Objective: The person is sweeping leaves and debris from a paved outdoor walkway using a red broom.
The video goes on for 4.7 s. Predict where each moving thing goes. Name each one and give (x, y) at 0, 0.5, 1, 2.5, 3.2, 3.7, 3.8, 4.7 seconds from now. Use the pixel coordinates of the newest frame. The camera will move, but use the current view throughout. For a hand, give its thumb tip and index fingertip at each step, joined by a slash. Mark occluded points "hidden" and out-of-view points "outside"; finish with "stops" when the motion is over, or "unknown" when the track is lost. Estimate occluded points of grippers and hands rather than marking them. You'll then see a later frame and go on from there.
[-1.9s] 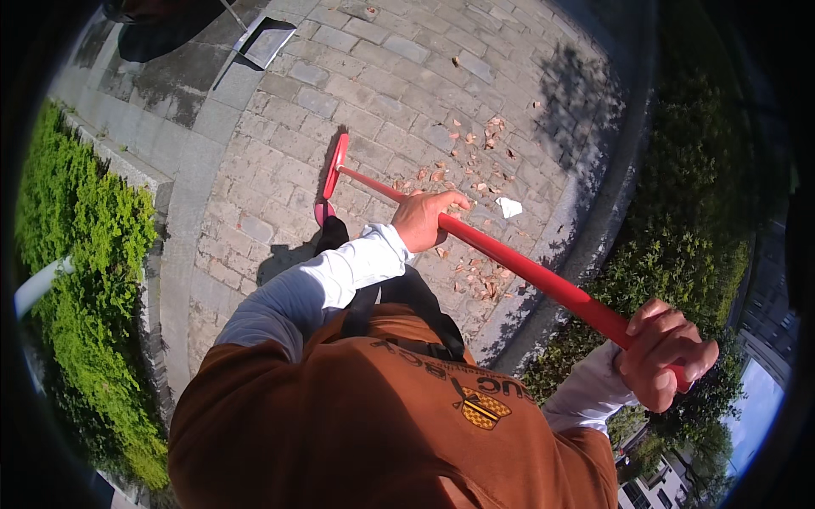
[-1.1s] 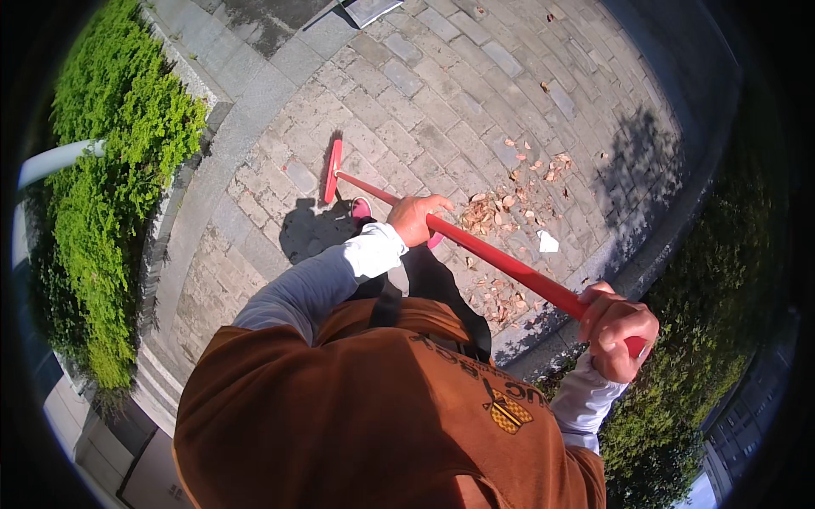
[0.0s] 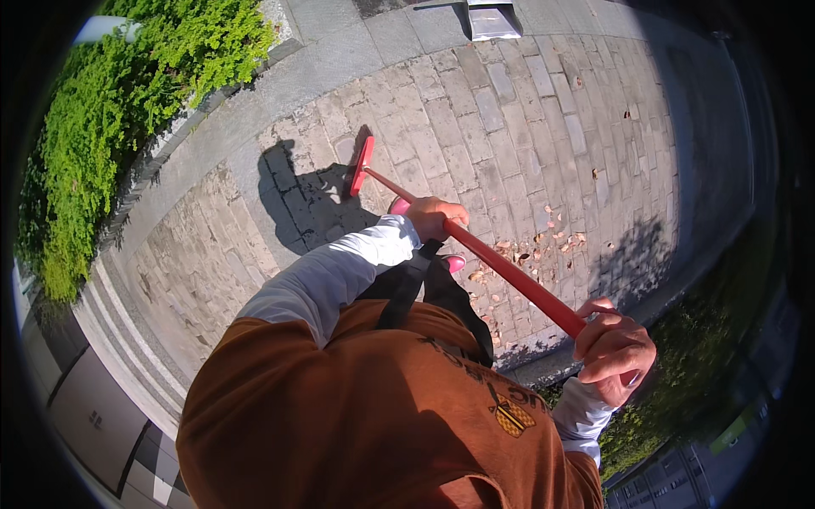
red broom: (458, 233) (361, 191) (326, 220) (373, 239) (498, 292) (520, 347) (551, 368) (531, 439)
left hand: (457, 227)/(461, 220) (362, 180)/(363, 173) (333, 205)/(333, 199) (387, 230)/(392, 223) (489, 270)/(497, 267) (498, 308)/(503, 310) (534, 334)/(540, 335) (516, 418)/(526, 420)
right hand: (586, 373)/(586, 379) (427, 286)/(422, 291) (424, 301)/(417, 307) (474, 333)/(462, 338) (559, 444)/(558, 440) (564, 442)/(562, 445) (576, 468)/(575, 469) outside

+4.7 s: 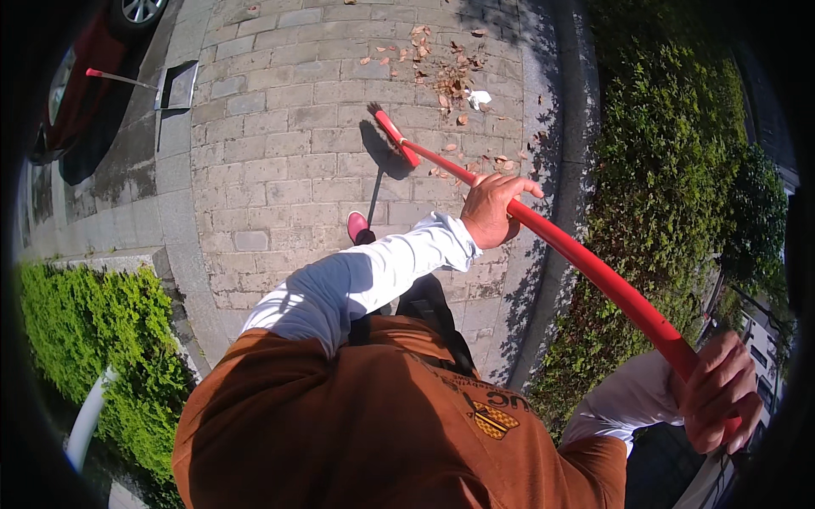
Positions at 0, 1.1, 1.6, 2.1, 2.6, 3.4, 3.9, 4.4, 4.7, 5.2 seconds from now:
red broom: (522, 213) (582, 316) (589, 280) (601, 312) (602, 388) (637, 329) (653, 228) (637, 188) (654, 245) (633, 266)
left hand: (523, 205)/(532, 192) (552, 298)/(558, 299) (556, 266)/(559, 268) (561, 296)/(563, 300) (562, 382)/(566, 387) (601, 319)/(603, 325) (617, 218)/(619, 219) (600, 178)/(600, 178) (617, 240)/(620, 241) (600, 261)/(605, 264)
right hand: (701, 425)/(704, 439) (629, 417)/(629, 416) (622, 384)/(623, 385) (640, 398)/(640, 397) (640, 441)/(639, 440) (672, 395)/(673, 393) (686, 309)/(685, 309) (671, 273)/(671, 272) (703, 317)/(701, 318) (669, 359)/(666, 359)

